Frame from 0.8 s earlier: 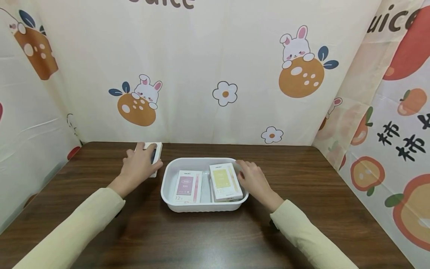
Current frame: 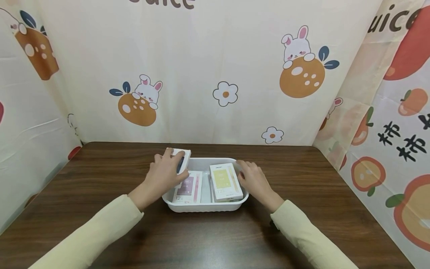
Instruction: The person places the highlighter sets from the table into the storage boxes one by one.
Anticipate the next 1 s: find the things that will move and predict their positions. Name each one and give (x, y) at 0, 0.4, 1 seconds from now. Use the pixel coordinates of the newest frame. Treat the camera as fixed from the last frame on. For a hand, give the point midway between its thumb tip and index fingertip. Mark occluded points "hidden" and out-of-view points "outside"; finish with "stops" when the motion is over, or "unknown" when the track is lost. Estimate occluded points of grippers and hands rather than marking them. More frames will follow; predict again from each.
white highlighter box with dark panel: (177, 164) (186, 171) (191, 180)
left hand: (184, 163) (195, 169) (199, 176)

